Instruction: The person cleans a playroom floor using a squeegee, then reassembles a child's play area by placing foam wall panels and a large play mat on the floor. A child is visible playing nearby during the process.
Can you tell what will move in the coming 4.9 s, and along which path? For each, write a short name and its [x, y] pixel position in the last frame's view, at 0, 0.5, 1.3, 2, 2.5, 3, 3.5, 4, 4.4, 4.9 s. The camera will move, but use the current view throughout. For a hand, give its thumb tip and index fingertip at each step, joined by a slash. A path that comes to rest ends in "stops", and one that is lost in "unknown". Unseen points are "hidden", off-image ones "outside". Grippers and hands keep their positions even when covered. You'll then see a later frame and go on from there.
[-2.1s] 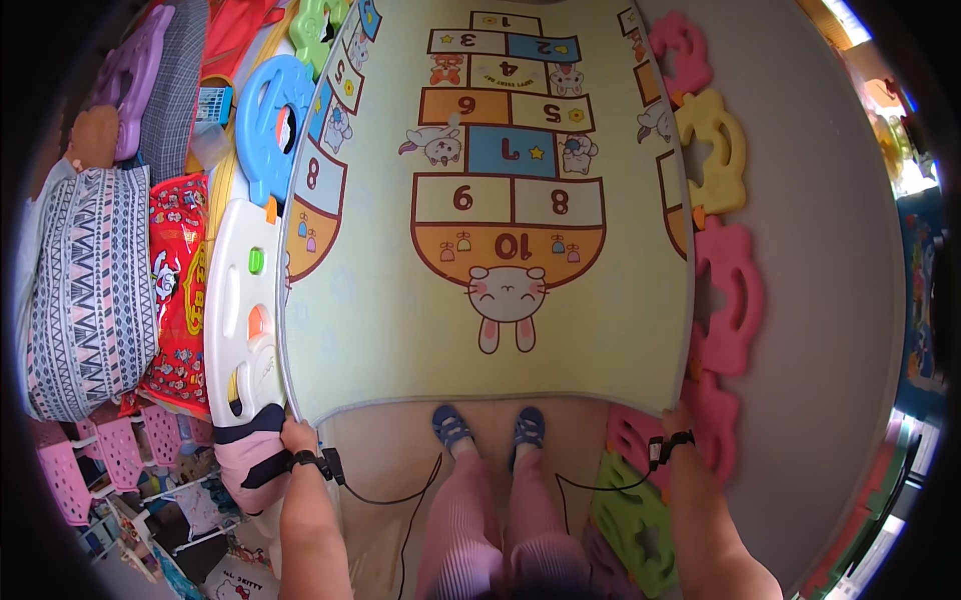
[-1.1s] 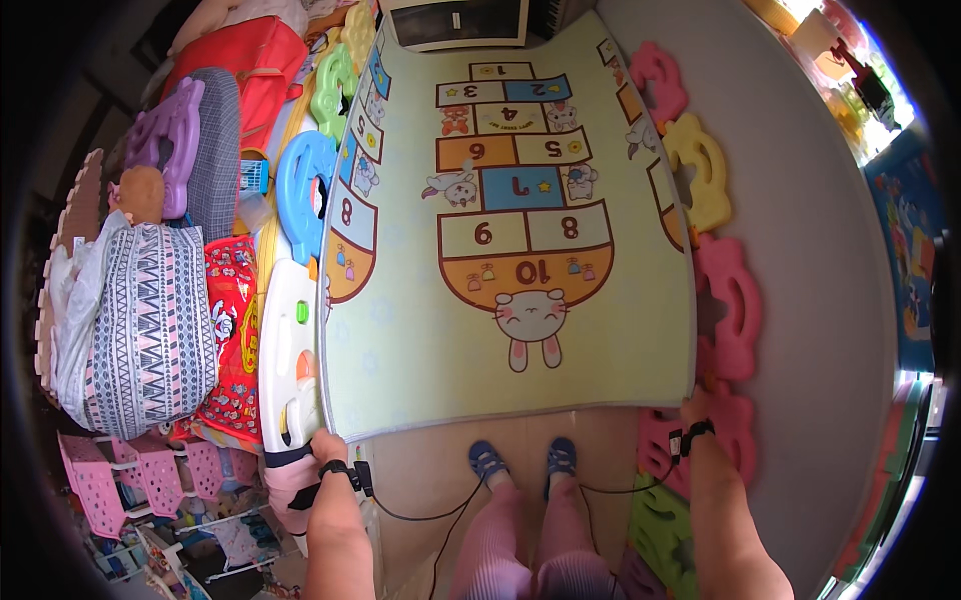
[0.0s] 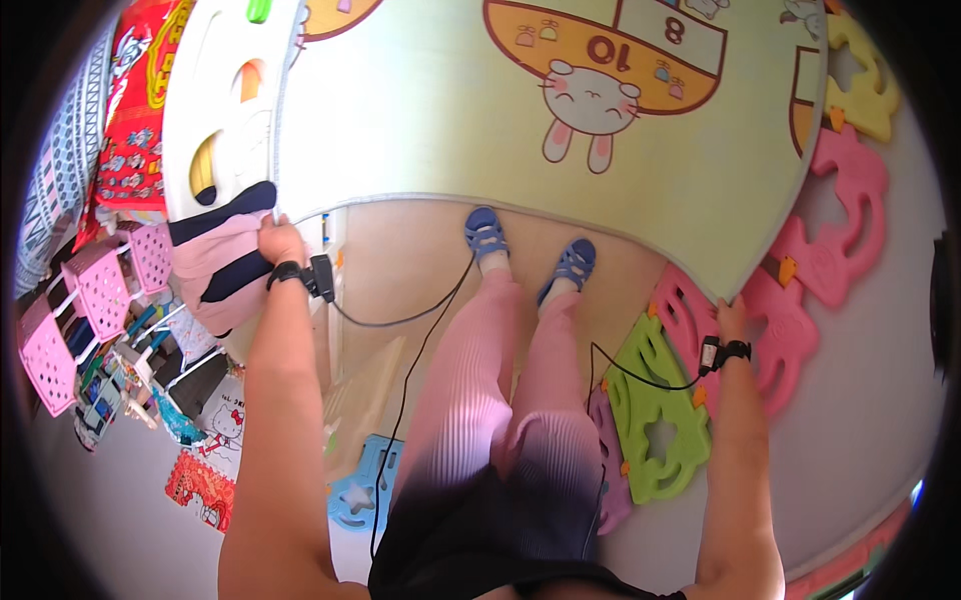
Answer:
pale green hopscotch play mat: [578, 22] [599, 22] outside outside stops
left hand: [285, 215]/[277, 215] [278, 227]/[270, 230] [275, 224]/[269, 227] [265, 235]/[252, 200] [245, 295]/[245, 284] [242, 296]/[239, 248] [257, 366]/[245, 332] [199, 354]/[191, 325] [182, 355]/[177, 329] [180, 314]/[177, 277]
right hand: [721, 298]/[723, 293] [712, 307]/[714, 300] [708, 306]/[712, 300] [666, 350]/[675, 325] [695, 346]/[697, 326] [708, 335]/[710, 311] [848, 454]/[882, 450] [863, 450]/[885, 443] [867, 442]/[881, 431] unknown

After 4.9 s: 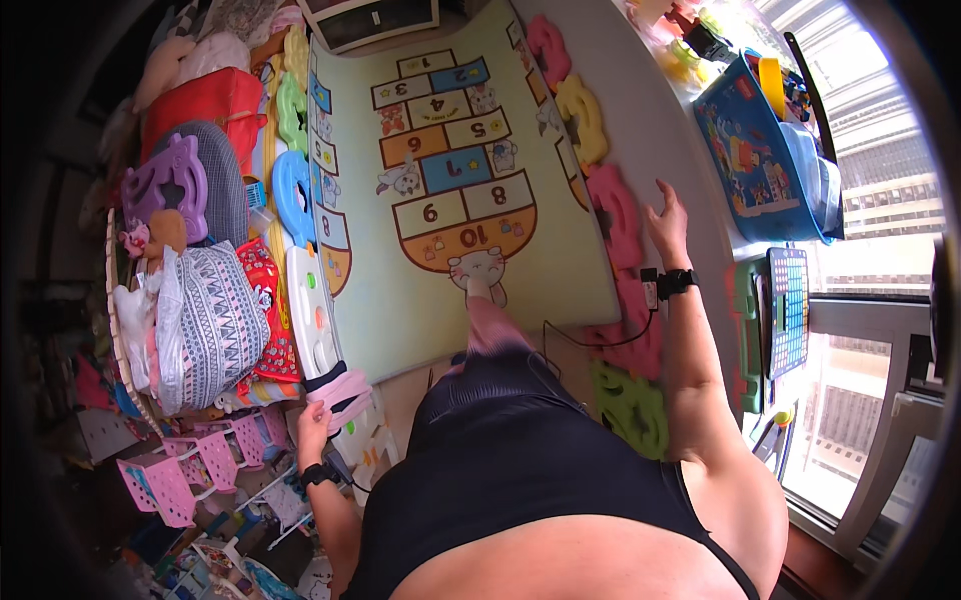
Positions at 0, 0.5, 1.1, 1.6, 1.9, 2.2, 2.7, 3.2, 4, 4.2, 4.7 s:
pale green hopscotch play mat: [452, 171] [452, 171] [437, 175] [423, 185] [414, 187] [412, 188] [430, 178] [445, 178] stops
left hand: [328, 412]/[321, 400] [337, 388]/[330, 383] [358, 360]/[337, 357] [343, 351]/[342, 348] [332, 359]/[332, 356] [331, 358]/[331, 356] [352, 361]/[351, 360] [357, 386]/[346, 374] [343, 356]/[330, 349] [348, 320]/[339, 314] [321, 311]/[314, 306]
right hand: [648, 205]/[660, 182] [602, 183]/[611, 164] [618, 292]/[621, 266] [599, 319]/[606, 292] [582, 321]/[586, 294] [585, 324]/[590, 298] [589, 324]/[594, 301] [589, 272]/[599, 244] [673, 128]/[695, 103] stops

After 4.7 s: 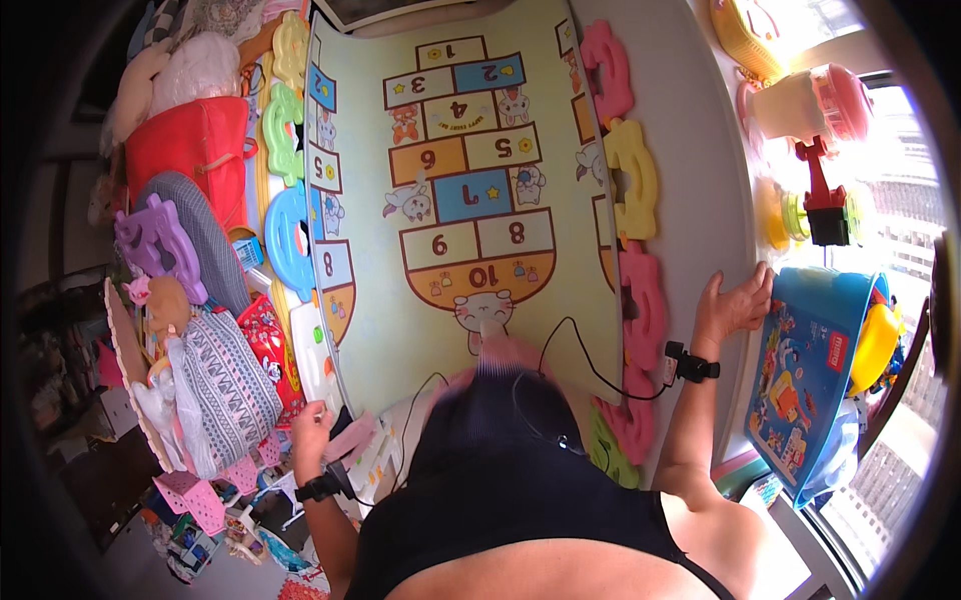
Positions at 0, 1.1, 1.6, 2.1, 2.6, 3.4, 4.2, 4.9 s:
left hand: [327, 414]/[320, 404] [308, 150]/[304, 142] [333, 98]/[327, 94] [335, 43]/[332, 41] [333, 20]/[329, 20] [348, 28]/[335, 34] [316, 69]/[307, 84] [296, 77]/[292, 91]
right hand: [722, 273]/[764, 261] [633, 37]/[641, 11] outside outside outside outside outside outside

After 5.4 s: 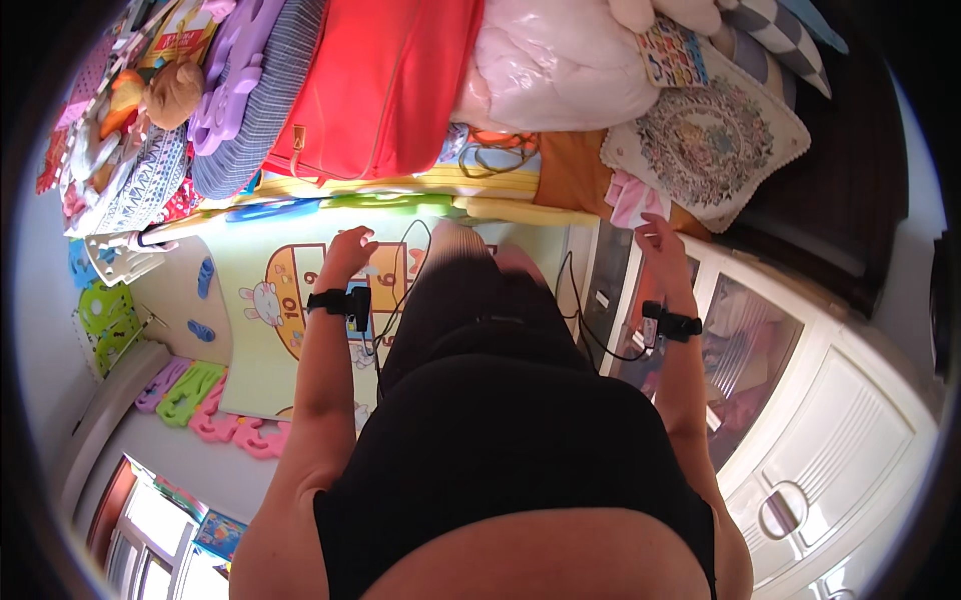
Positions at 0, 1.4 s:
left hand: [374, 245]/[370, 234] [428, 360]/[424, 358]
right hand: [638, 236]/[641, 216] [397, 219]/[371, 190]

